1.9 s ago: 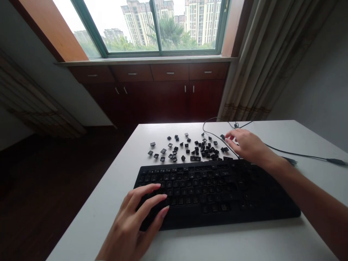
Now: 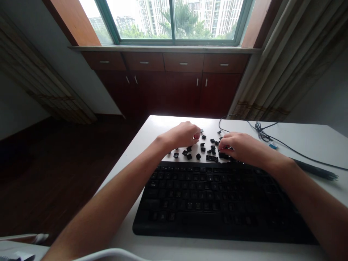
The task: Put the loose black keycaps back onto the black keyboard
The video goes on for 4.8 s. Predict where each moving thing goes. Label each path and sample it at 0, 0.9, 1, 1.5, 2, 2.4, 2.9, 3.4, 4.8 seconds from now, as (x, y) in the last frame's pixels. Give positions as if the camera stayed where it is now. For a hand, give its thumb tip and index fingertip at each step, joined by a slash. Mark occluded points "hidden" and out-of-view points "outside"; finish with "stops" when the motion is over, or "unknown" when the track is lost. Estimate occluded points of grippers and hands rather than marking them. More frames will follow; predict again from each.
small black keycap: hidden (197, 139) (197, 138) (203, 139) (212, 144) (218, 142) (225, 143) (221, 148) (202, 172)
left hand: (195, 139)/(196, 141) (199, 142)/(201, 141) (199, 142)/(200, 142) (206, 145)/(204, 138) (213, 153)/(210, 143) (225, 150)/(215, 143) (223, 148)/(222, 143) (218, 152)/(217, 147) (193, 162)/(193, 163)
right hand: (222, 150)/(220, 152) (221, 151)/(218, 149) (220, 151)/(219, 149) (219, 146)/(218, 144) (216, 147)/(212, 141) (222, 149)/(220, 143) (232, 153)/(225, 143) (225, 156)/(224, 149) (201, 176)/(201, 175)

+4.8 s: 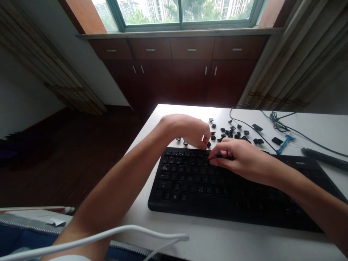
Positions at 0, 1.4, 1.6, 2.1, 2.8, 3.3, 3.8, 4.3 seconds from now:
left hand: (204, 148)/(203, 149) (202, 150)/(203, 146) (203, 150)/(203, 145) (203, 150)/(202, 146) (200, 149)/(201, 145) (197, 152)/(199, 149) (196, 152)/(200, 149) (194, 153)/(197, 151)
right hand: (212, 162)/(211, 161) (217, 165)/(215, 166) (217, 163)/(213, 162) (219, 166)/(211, 163) (217, 170)/(211, 174) (216, 166)/(211, 168) (221, 170)/(213, 168) (222, 171)/(213, 167)

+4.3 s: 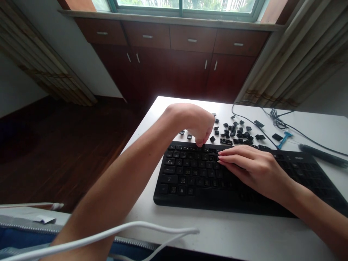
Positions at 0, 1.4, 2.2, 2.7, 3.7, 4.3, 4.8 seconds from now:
small black keycap: hidden hidden (227, 136) (259, 144) (285, 188) (289, 181) (266, 181)
left hand: (200, 147)/(203, 145) (190, 124)/(191, 126) (223, 137)/(220, 135) (262, 148)/(254, 147) (189, 196)/(196, 176) (192, 196)/(198, 175) (195, 194)/(195, 170)
right hand: (229, 166)/(220, 161) (209, 125)/(210, 129) (230, 139)/(226, 139) (264, 154)/(253, 146) (288, 197)/(277, 178) (294, 195)/(289, 176) (280, 196)/(263, 177)

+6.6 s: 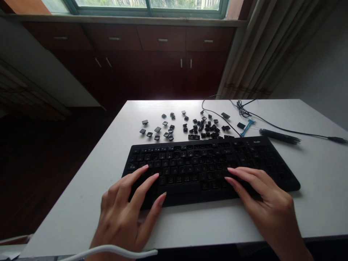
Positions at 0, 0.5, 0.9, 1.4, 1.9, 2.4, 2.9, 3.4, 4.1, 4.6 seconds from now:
small black keycap: (229, 174) (222, 165) (224, 166) (212, 157) (217, 166) (221, 165) (221, 167) hidden hidden hidden
right hand: (234, 182)/(230, 171) (225, 171)/(221, 162) (227, 173)/(221, 161) (213, 159)/(215, 161) (225, 170)/(216, 164) (229, 171)/(220, 166) (230, 174)/(220, 169) (228, 156)/(222, 156) (235, 125)/(231, 123) (228, 129)/(224, 126)

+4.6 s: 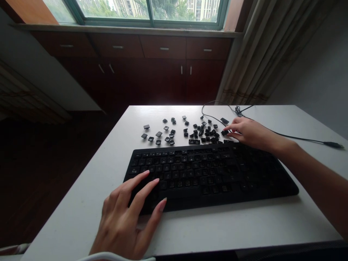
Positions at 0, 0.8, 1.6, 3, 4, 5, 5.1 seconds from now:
small black keycap: (226, 132) (213, 152) (212, 161) (211, 156) (211, 158) (218, 157) (219, 156)
left hand: (156, 201)/(158, 180) (206, 157)/(210, 146) (208, 165)/(213, 160) (207, 164)/(209, 155) (208, 165)/(210, 155) stops
right hand: (227, 134)/(223, 131) (221, 160)/(216, 151) (217, 169)/(214, 161) (217, 168)/(210, 153) (218, 167)/(212, 156) (218, 169)/(219, 156) (219, 168)/(220, 155)

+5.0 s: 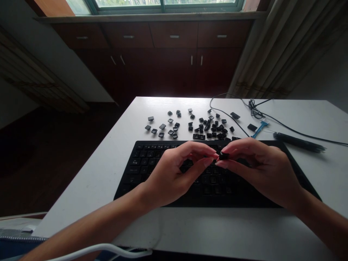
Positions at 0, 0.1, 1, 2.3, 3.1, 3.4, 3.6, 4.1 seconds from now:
small black keycap: (223, 156) (224, 154) (244, 141) (244, 140) (222, 155) (221, 162) (217, 169) (218, 168)
left hand: (210, 164)/(216, 154) (210, 164)/(217, 154) (207, 168)/(216, 164) (208, 169)/(217, 165) (213, 170)/(218, 146) (219, 179)/(219, 154) (221, 181)/(218, 162) (220, 183)/(221, 163)
right hand: (223, 168)/(225, 154) (224, 167)/(226, 153) (253, 141)/(236, 135) (251, 136)/(238, 140) (231, 153)/(222, 143) (228, 161)/(219, 147) (224, 165)/(215, 150) (228, 181)/(222, 160)

